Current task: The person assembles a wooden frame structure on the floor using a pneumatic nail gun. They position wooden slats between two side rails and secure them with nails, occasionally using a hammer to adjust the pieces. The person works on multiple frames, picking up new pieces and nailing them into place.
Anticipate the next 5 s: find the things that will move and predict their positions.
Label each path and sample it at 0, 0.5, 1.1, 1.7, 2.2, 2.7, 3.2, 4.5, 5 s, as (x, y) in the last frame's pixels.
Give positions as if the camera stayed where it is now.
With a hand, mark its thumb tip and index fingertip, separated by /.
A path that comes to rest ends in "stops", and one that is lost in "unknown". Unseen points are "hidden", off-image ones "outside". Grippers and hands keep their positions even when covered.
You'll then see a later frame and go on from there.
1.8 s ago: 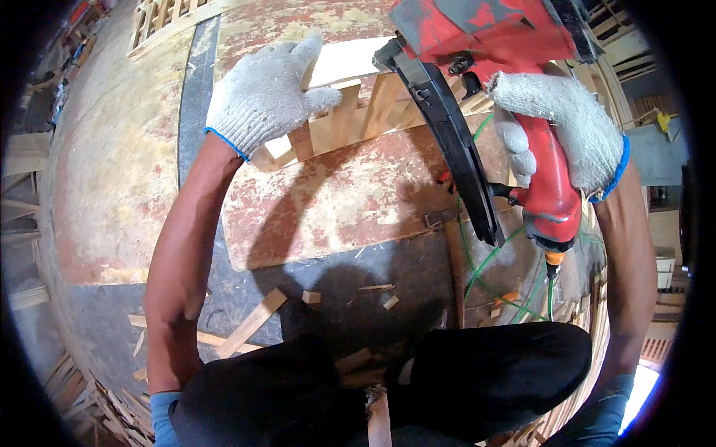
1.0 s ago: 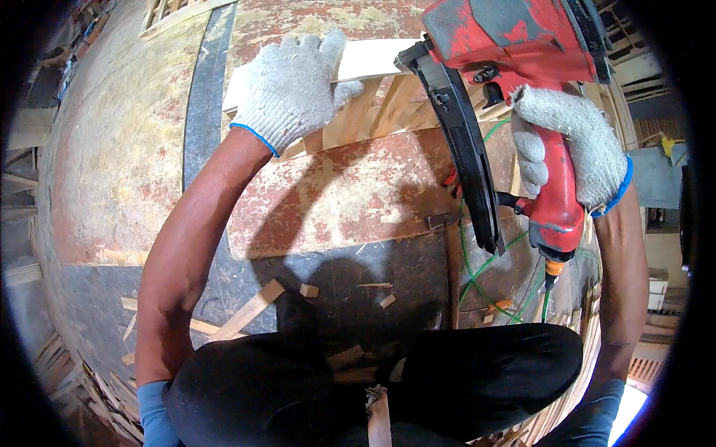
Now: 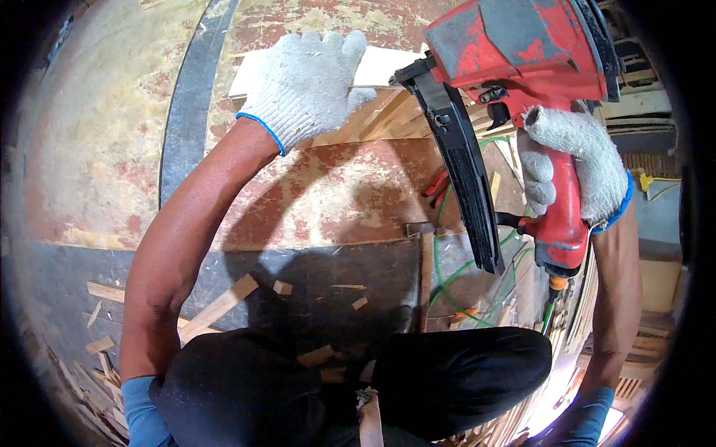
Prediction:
red pneumatic nail gun: (524, 101) (521, 91) (516, 87) (525, 83) (574, 162) (520, 169) (514, 168) (509, 84) (524, 70)
slatted wooden frame with white rails: (375, 103) (373, 103) (376, 101) (387, 105) (381, 98) (350, 91) (354, 92) (355, 93) (371, 91)
left hand: (362, 92)/(351, 44) (356, 96)/(348, 41) (361, 96)/(355, 39) (370, 98)/(365, 40) (312, 82)/(318, 29) (328, 75)/(334, 30) (331, 71)/(337, 28) (334, 72)/(339, 37) (352, 69)/(352, 37)
right hand: (531, 117)/(532, 132) (527, 104)/(527, 122) (525, 99)/(527, 119) (518, 97)/(532, 117) (574, 182)/(570, 192) (520, 192)/(513, 205) (516, 191)/(511, 205) (516, 97)/(517, 111) (530, 80)/(537, 109)

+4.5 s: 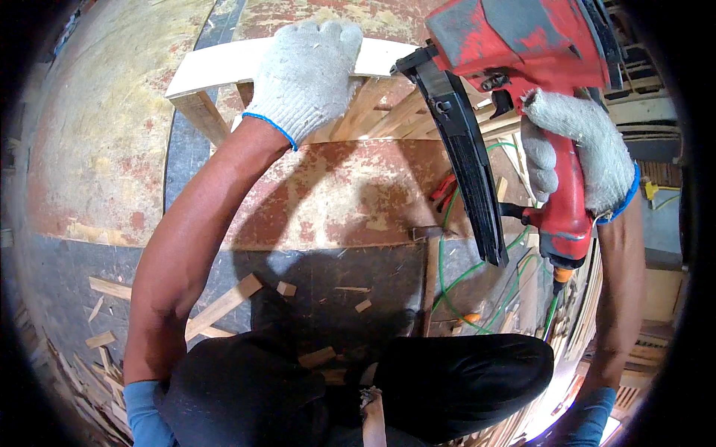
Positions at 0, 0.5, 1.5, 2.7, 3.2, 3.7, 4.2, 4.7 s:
red pneumatic nail gun: (521, 89) (536, 75) (537, 67) (509, 145) (547, 150) (538, 89) (529, 79) (523, 61)
slatted wooden frame with white rails: (364, 94) (380, 92) (372, 94) (317, 87) (322, 92) stops
left hand: (343, 72)/(348, 37) (361, 70)/(361, 37) (345, 72)/(350, 34) (390, 76)/(382, 94) (368, 65)/(373, 74) (367, 61)/(370, 69) (368, 60)/(382, 84) (370, 61)/(381, 80)
right hand: (528, 103)/(528, 117) (542, 86)/(548, 115) (551, 77)/(561, 122) (504, 161)/(515, 192) (568, 163)/(559, 195) (553, 93)/(548, 110) (543, 79)/(540, 100) (534, 62)/(545, 104)

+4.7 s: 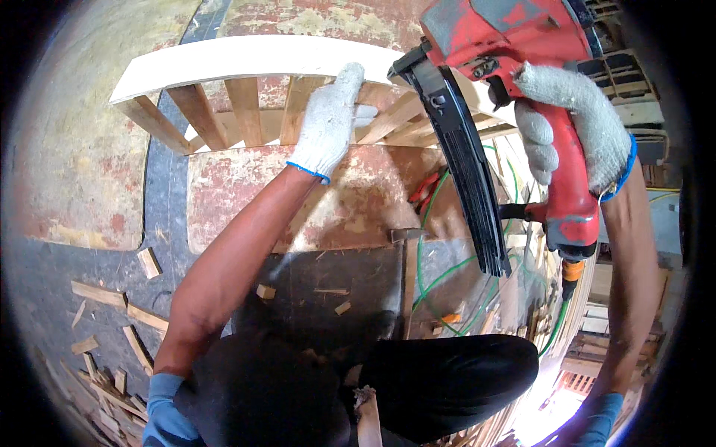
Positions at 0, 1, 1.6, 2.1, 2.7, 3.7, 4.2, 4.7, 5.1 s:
red pneumatic nail gun: (510, 69) (506, 59) (547, 121) (538, 125) (538, 134) (523, 99) (514, 92) (539, 110) (557, 135)
slatted wooden frame with white rails: (302, 94) (300, 94) (312, 95) (310, 90) (309, 93) (309, 92) (308, 93) (312, 94) (350, 101)
left hand: (353, 64)/(364, 83) (355, 65)/(367, 88) (289, 68)/(297, 70) (373, 100)/(359, 101) (364, 75)/(366, 90) (363, 70)/(373, 94) (364, 72)/(374, 98) (362, 75)/(370, 92) (375, 144)/(357, 122)
right hand: (521, 70)/(530, 113) (514, 64)/(522, 94) (556, 117)/(560, 158) (543, 135)/(541, 153) (541, 141)/(536, 159) (532, 109)/(535, 136) (525, 98)/(536, 135) (546, 118)/(552, 151) (550, 141)/(555, 168)

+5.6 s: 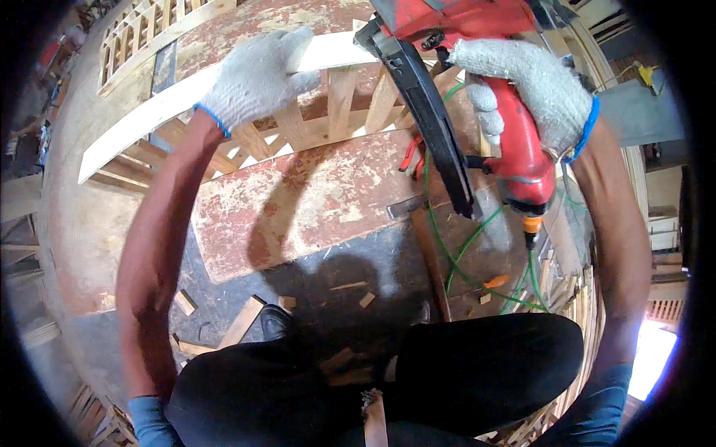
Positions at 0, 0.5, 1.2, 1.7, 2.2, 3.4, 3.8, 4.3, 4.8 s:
red pneumatic nail gun: (470, 50) (479, 141) (437, 163) (437, 164) (453, 163) (509, 121) (510, 108) (492, 79) (470, 39)
left hand: (313, 72)/(303, 35) (353, 64)/(343, 60) (347, 45)/(348, 50) (350, 52)/(343, 58) (352, 51)/(338, 58) (373, 53)/(362, 62) stops
right hand: (453, 53)/(464, 82) (476, 158)/(467, 180) (419, 190)/(414, 214) (424, 198)/(416, 226) (441, 195)/(438, 221) (507, 205)/(504, 183) (511, 183)/(514, 171) (509, 105)/(502, 132) (490, 56)/(510, 93)

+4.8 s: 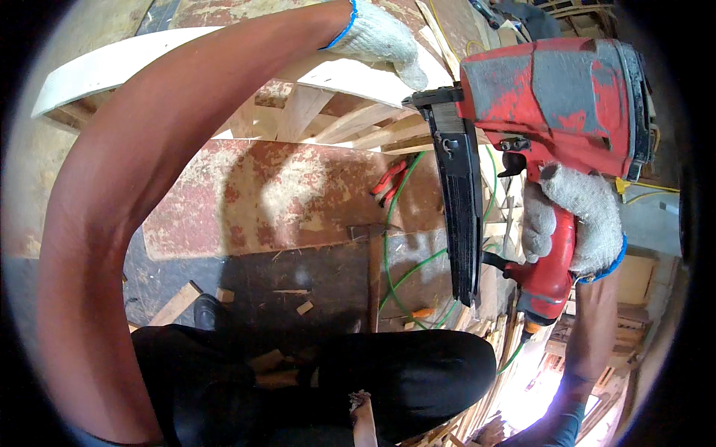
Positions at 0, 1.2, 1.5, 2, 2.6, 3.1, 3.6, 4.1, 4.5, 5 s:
red pneumatic nail gun: (537, 148) (555, 164) (556, 181) (552, 187) (555, 182) (551, 175) (556, 165) (562, 153) stops
left hand: (416, 83)/(396, 84) (429, 68)/(413, 61) (425, 84)/(417, 71) (418, 80)/(411, 77) (420, 82)/(409, 77) (439, 92)/(419, 81) (442, 95)/(426, 88) (437, 90)/(430, 93) stops
right hand: (545, 170)/(542, 203) (556, 175)/(552, 202) (546, 183)/(536, 202) (547, 191)/(539, 214) (553, 190)/(546, 219) (555, 184)/(550, 218) (558, 177)/(559, 204) (573, 148)/(576, 195) (569, 158)/(563, 180) (567, 159)/(573, 199)

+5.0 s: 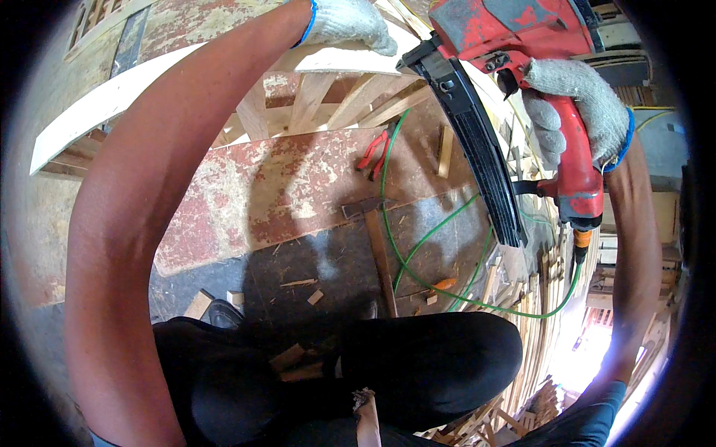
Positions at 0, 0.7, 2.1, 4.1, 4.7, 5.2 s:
red pneumatic nail gun: (517, 63) (513, 63) (449, 250) (437, 248) (437, 248) hidden
slatted wooden frame with white rails: (253, 105) (257, 106) (269, 82) (235, 106) (235, 106) (235, 80)
short wooden slat: (197, 305) (197, 305) (197, 305) (197, 305) (133, 297) (108, 301)
left hand: (382, 45)/(384, 51) (390, 35)/(380, 41) (381, 32)/(369, 24) (199, 315)/(188, 294) (133, 275)/(143, 261) (93, 284)/(103, 264)
right hand: (527, 66)/(552, 111) (527, 67)/(548, 112) (456, 254)/(450, 252) (325, 229)/(318, 236) (321, 214)/(317, 215) (348, 130)/(349, 128)

